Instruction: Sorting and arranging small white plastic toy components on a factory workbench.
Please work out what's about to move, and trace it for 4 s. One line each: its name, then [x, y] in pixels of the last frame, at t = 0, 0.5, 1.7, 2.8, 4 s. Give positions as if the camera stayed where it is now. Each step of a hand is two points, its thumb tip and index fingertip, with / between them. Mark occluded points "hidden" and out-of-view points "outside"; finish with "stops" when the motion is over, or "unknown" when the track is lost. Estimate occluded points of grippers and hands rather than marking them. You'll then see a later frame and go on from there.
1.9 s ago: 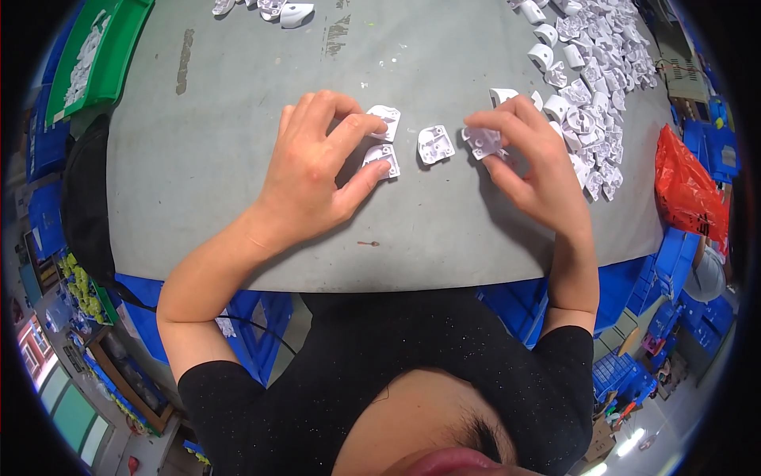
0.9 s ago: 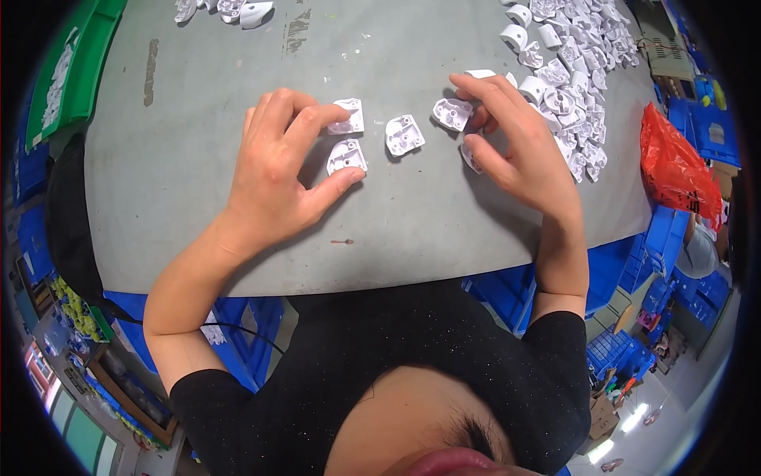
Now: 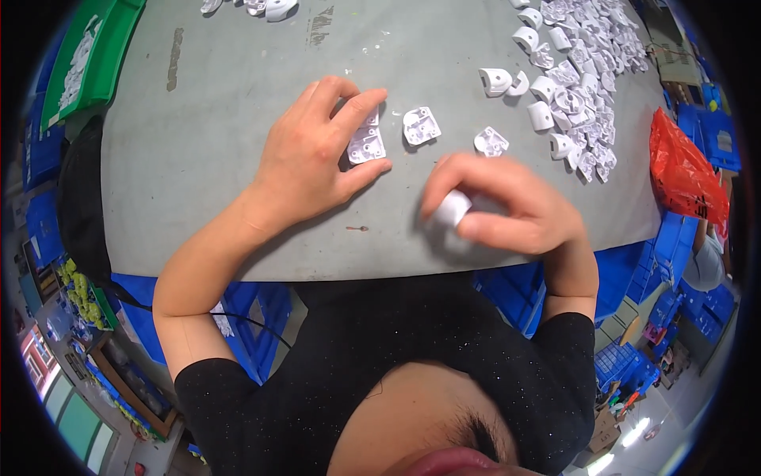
white plastic shell piece: [491, 143] [491, 143] [502, 163] [453, 196] [427, 179]
left hand: [376, 158]/[382, 103] [442, 276]/[459, 245] [412, 189]/[440, 185] [431, 185]/[446, 178] [428, 193]/[434, 155]
right hand: [456, 228]/[436, 210] [449, 185]/[381, 222] [488, 164]/[495, 147] [546, 113]/[558, 107] [528, 116]/[536, 98]

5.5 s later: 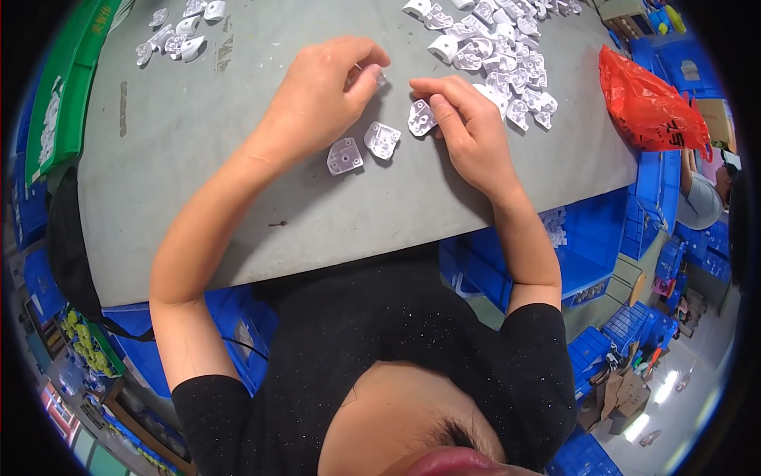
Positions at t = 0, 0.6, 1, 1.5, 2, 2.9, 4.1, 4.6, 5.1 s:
white plastic shell piece: [378, 77] [369, 96] stops
white plastic shell piece: hidden hidden hidden hidden hidden [472, 109] [457, 123] stops
white plastic shell piece: hidden hidden hidden hidden hidden hidden [460, 63] [450, 83] [447, 83]
left hand: [370, 74]/[377, 64] [352, 88]/[358, 88] [351, 90]/[356, 87] [330, 60]/[336, 46] [324, 87]/[329, 58] [260, 99]/[266, 77] [413, 65]/[412, 66] [400, 72]/[415, 64] [393, 99]/[416, 45]
right hand: [433, 99]/[413, 85] [448, 109]/[424, 90] [439, 113]/[417, 93] [441, 111]/[422, 86] [439, 113]/[421, 86] [468, 109]/[467, 87] [459, 74]/[461, 46] [437, 101]/[453, 75] [426, 106]/[445, 62]

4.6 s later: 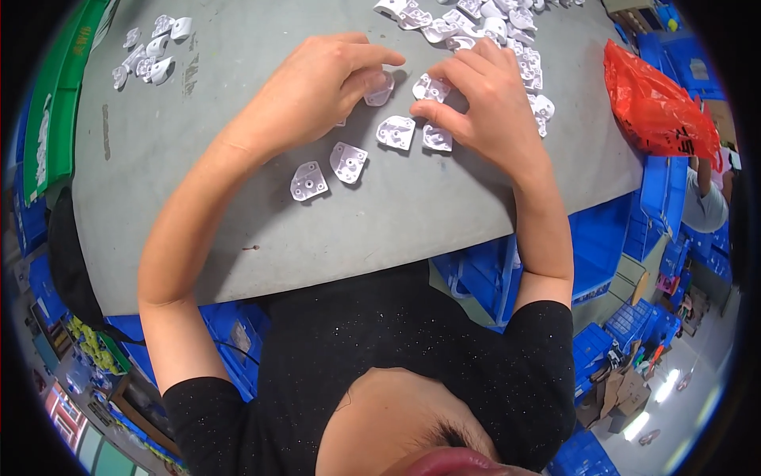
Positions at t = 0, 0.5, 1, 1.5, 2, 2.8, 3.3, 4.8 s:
white plastic shell piece: [432, 88] [427, 88] [425, 96] [425, 94] [434, 65] stops
left hand: [373, 80]/[391, 68] [367, 110]/[389, 49] [354, 120]/[373, 87] [385, 118]/[348, 86] [332, 67]/[312, 37] [323, 95]/[345, 61] [297, 80]/[328, 53] [383, 156]/[399, 75]
right hand: [417, 109]/[435, 78] [404, 115]/[424, 65] [465, 98]/[442, 69] [456, 110]/[434, 76] [455, 88]/[449, 54] [459, 93]/[450, 64] [462, 106]/[439, 77] [435, 164]/[413, 80]

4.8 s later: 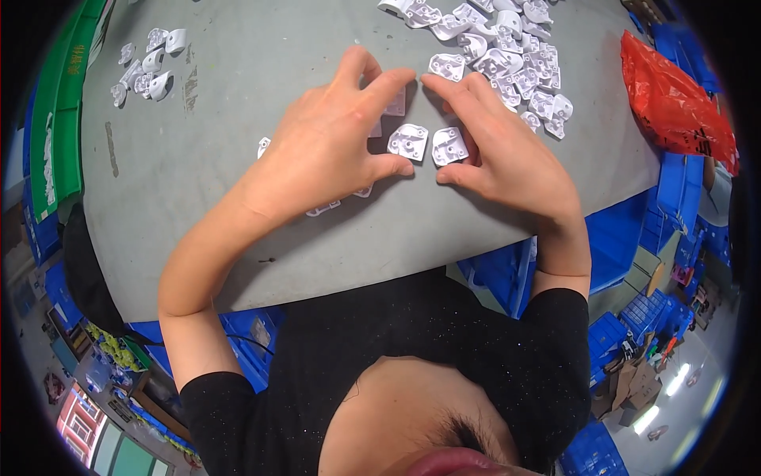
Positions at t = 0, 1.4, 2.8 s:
white plastic shell piece: [449, 146] [374, 170] hidden
white plastic shell piece: [396, 104] [396, 104] [134, 290]
left hand: [397, 163]/[410, 78] [257, 152]/[247, 106] [142, 288]/[137, 271]
right hand: [450, 169]/[425, 83] [654, 190]/[644, 181] [470, 91]/[469, 65]

